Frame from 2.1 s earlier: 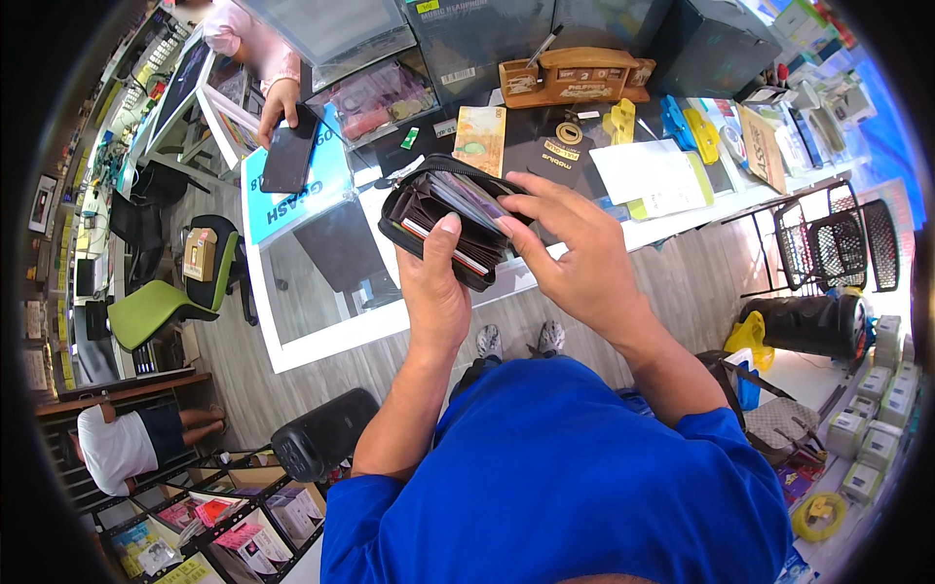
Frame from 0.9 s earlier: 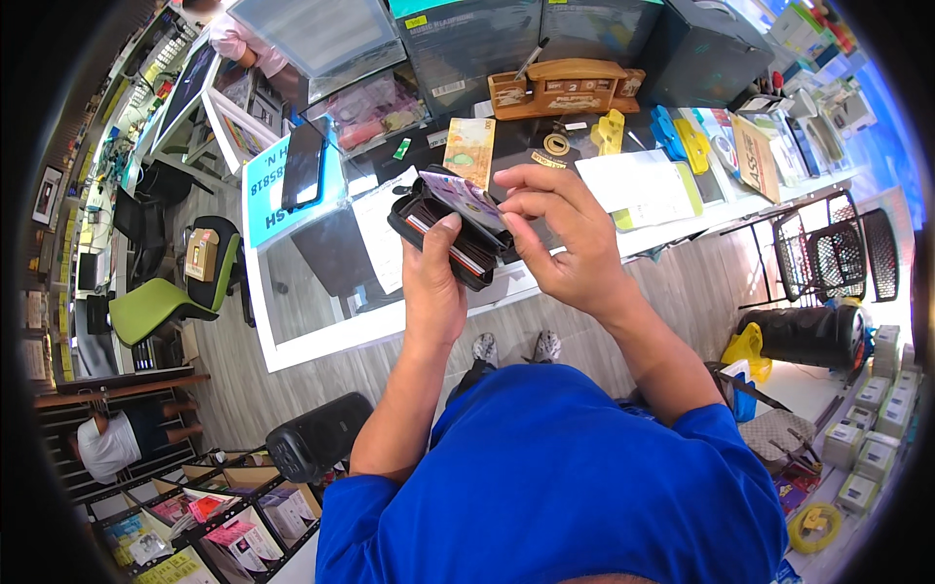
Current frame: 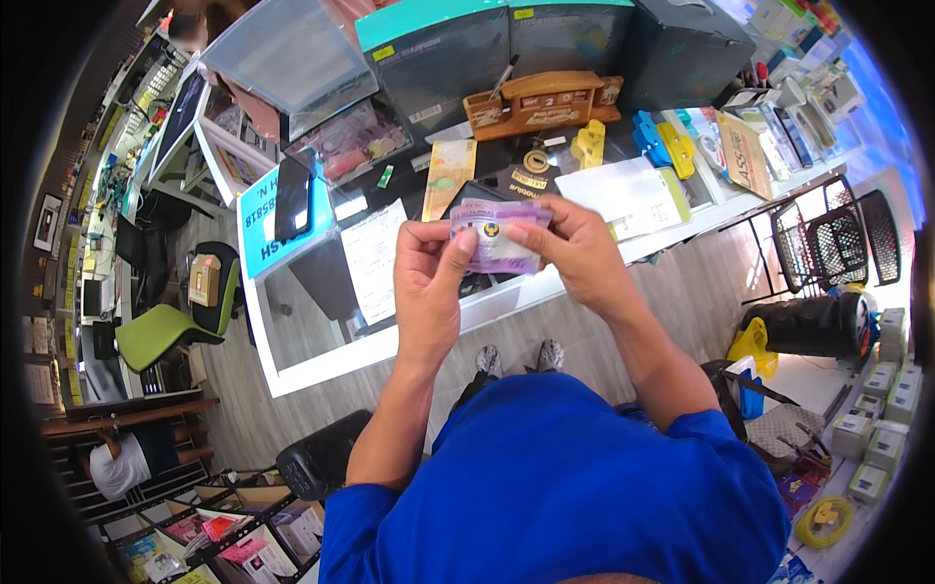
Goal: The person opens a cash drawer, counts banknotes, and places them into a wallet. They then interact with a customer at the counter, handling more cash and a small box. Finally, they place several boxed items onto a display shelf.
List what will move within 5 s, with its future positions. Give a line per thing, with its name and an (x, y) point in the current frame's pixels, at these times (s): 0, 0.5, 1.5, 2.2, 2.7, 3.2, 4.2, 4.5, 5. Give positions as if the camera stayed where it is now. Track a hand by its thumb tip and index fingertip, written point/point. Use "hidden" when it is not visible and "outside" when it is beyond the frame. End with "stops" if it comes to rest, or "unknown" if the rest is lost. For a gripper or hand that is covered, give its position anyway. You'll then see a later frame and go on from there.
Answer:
folded wad of purple banknotes: (498, 237) (444, 282) (393, 289) (398, 289) (414, 309) (394, 318) (280, 340) (296, 330) (291, 345)
green 200-peso banknote: hidden hidden hidden hidden (355, 282) (385, 279) (289, 302) stops
left hand: (473, 241)/(461, 233) (434, 261)/(486, 251) (390, 267)/(405, 250) (381, 253)/(402, 243) (362, 259)/(395, 242) (375, 303)/(402, 275) (239, 320)/(271, 299) (280, 314)/(313, 305) (314, 332)/(326, 324)
right hand: (513, 227)/(503, 224) (457, 234)/(442, 210) (421, 268)/(415, 256) (447, 246)/(437, 244) (463, 275)/(465, 280) (431, 228)/(424, 220) (308, 343)/(320, 343) (327, 331)/(335, 324) (347, 244)/(350, 254)

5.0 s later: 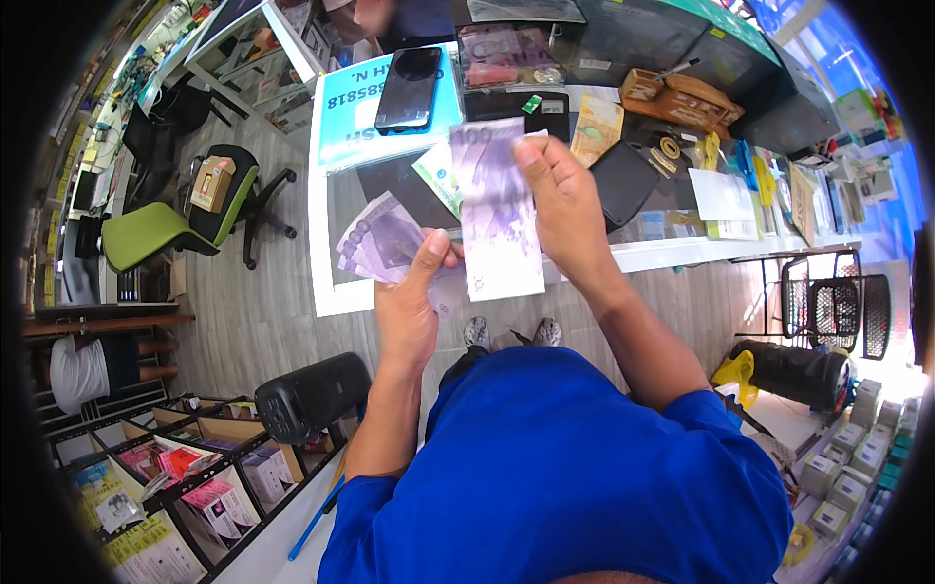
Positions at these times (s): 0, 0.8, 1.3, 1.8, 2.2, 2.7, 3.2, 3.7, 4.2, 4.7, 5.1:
black zip wallet: (621, 184) (621, 184) (621, 184) (621, 184) (621, 184) (621, 184) (621, 184) (621, 184) (621, 184) (618, 176) (684, 224)
folded wad of purple banknotes: (392, 248) (393, 223) (386, 236) (354, 260) (509, 216) (701, 250) (708, 212) (658, 236) (670, 249) (725, 267) (743, 299)
purple 100-peso banknotes: (495, 209) (462, 155) (470, 169) (486, 180) (487, 175) stops
orange-yellow paper banknote: (595, 128) (595, 128) (595, 128) (595, 128) (595, 128) (582, 126) (619, 79) (636, 201) (632, 238) (715, 261) (725, 317)
left hand: (438, 237)/(442, 234) (426, 206)/(412, 183) (397, 213)/(419, 206) (319, 232)/(363, 226) (508, 170)/(504, 133) (588, 126)/(579, 85) (618, 87)/(591, 64) (628, 210)/(644, 180) (628, 229)/(653, 218) (625, 202)/(600, 129) (677, 202)/(684, 206)
right hand: (519, 148)/(504, 163) (440, 207)/(434, 189) (458, 161)/(473, 116) (489, 137)/(510, 120) (517, 193)/(502, 172) (717, 245)/(711, 223) (722, 207)/(705, 184) (669, 232)/(659, 220) (689, 241)/(664, 220) (739, 264)/(723, 238) (758, 292)/(737, 262)

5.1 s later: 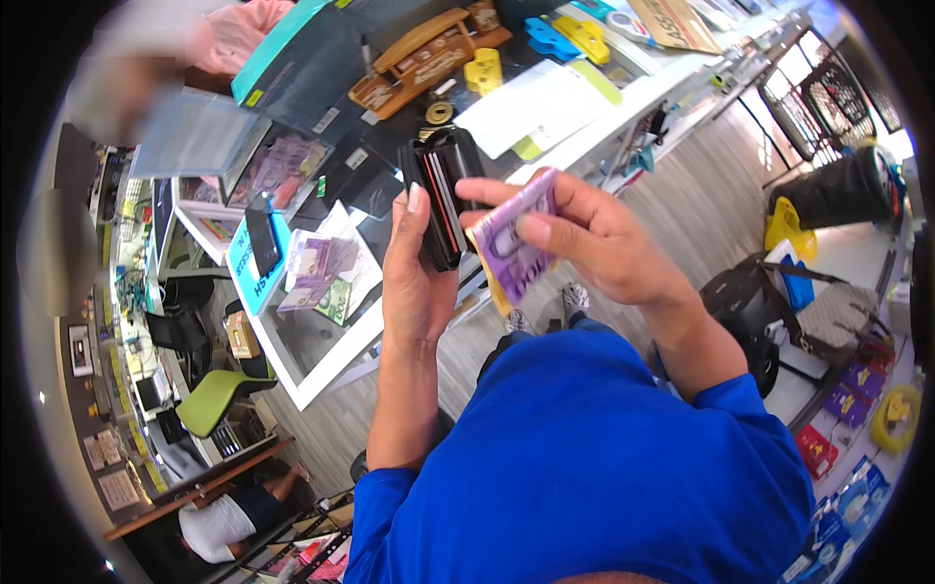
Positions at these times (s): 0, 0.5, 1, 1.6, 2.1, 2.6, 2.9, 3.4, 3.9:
black zip wallet: (441, 197) (552, 197) (577, 233) (595, 233) (711, 240) (776, 282) (784, 288) (791, 290) (775, 287)
folded wad of purple banknotes: (516, 238) (634, 229) (628, 265) (614, 225) hidden hidden hidden hidden hidden
orange-yellow paper banknote: (494, 280) (602, 274) (603, 299) hidden hidden (765, 292) (772, 292) (783, 280) hidden
left hand: (401, 196)/(437, 177) (515, 190)/(549, 174) (559, 235)/(566, 220) (594, 256)/(587, 237) (700, 244)/(717, 242) (797, 270)/(791, 278) (803, 277)/(797, 278) (801, 267)/(794, 266) (787, 294)/(783, 280)
right hand: (524, 218)/(485, 202) (635, 228)/(628, 206) (629, 270)/(644, 253) (612, 264)/(620, 236) (689, 279)/(721, 242) (762, 322)/(768, 303) (773, 317)/(772, 304) (786, 294)/(797, 294) (773, 298)/(773, 291)

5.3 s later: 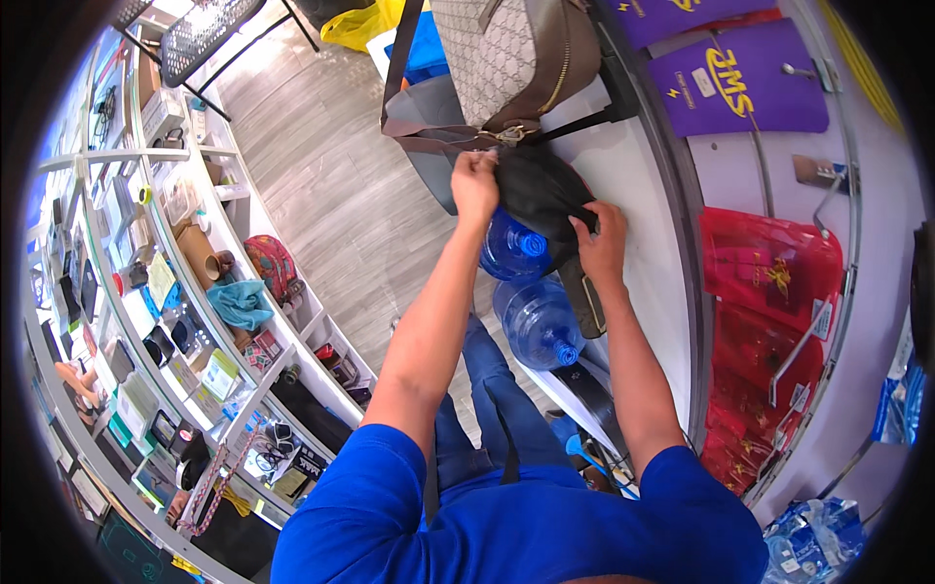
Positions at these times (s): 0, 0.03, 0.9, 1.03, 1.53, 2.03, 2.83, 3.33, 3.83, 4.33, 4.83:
left hand: (506, 161)/(502, 163) (497, 157)/(494, 162) (358, 571)/(348, 555) outside outside outside outside outside outside outside outside
right hand: (573, 221)/(586, 205) (575, 221)/(588, 206) (344, 417)/(345, 406) (314, 537)/(307, 527) outside outside outside outside outside outside outside

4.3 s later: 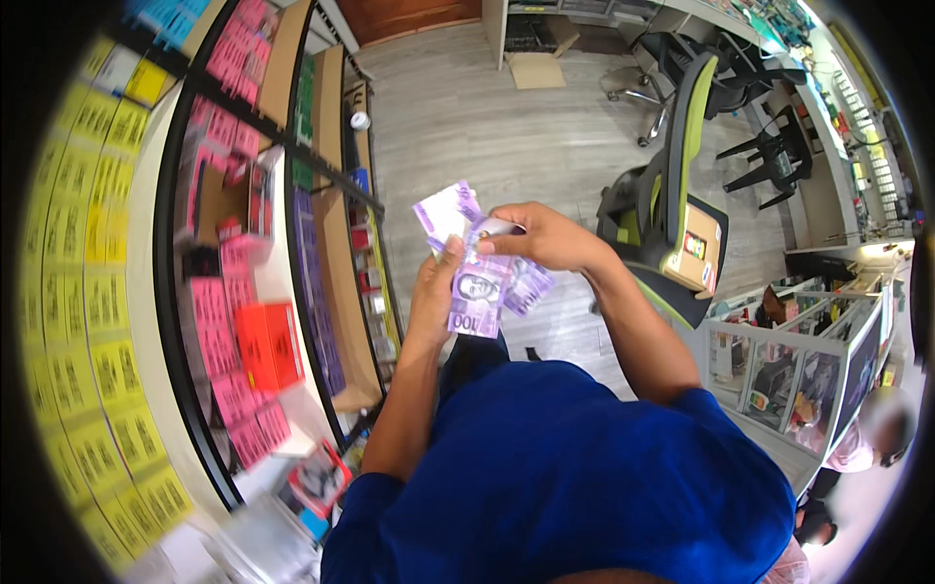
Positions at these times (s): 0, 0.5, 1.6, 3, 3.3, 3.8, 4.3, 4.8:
purple 100-peso banknotes: (479, 267) outside outside outside outside outside outside outside
green 200-peso banknote: (577, 200) outside outside outside outside outside stops
left hand: (450, 239)/(479, 238) outside outside outside outside outside outside outside
right hand: (484, 246)/(479, 241) outside outside outside outside outside outside outside

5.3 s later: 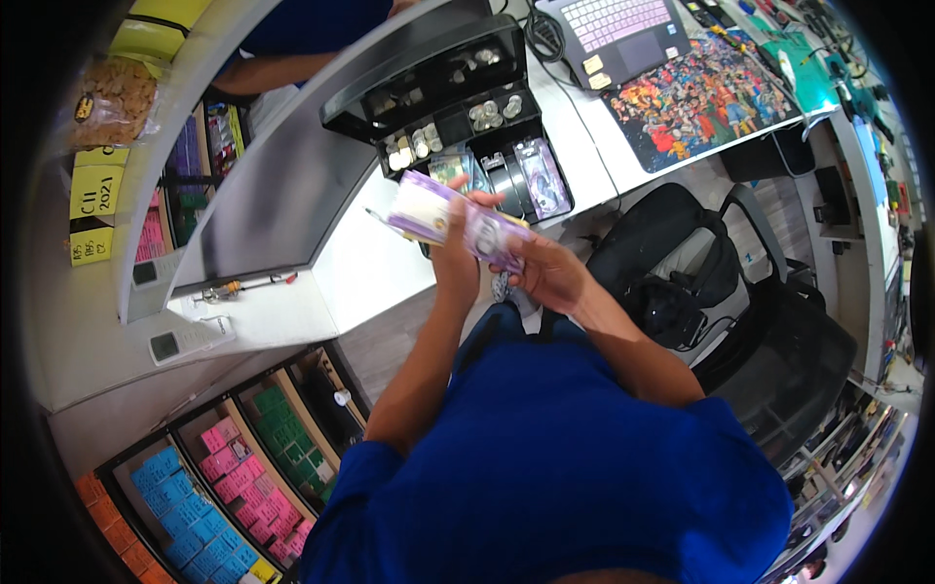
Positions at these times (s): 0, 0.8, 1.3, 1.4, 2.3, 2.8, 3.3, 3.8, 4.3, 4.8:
purple 100-peso banknotes: (460, 222) (544, 197) (664, 430) (653, 466) outside outside outside outside outside outside
yellow 500-peso banknote: (416, 234) (589, 253) (628, 474) (629, 500) outside outside outside outside outside outside
left hand: (455, 202)/(470, 180) (460, 140)/(512, 111) (651, 450)/(673, 440) (648, 487)/(668, 478) outside outside outside outside outside outside
right hand: (512, 238)/(494, 235) (557, 237)/(559, 208) (585, 464)/(622, 462) (585, 519)/(627, 503) outside outside outside outside outside outside

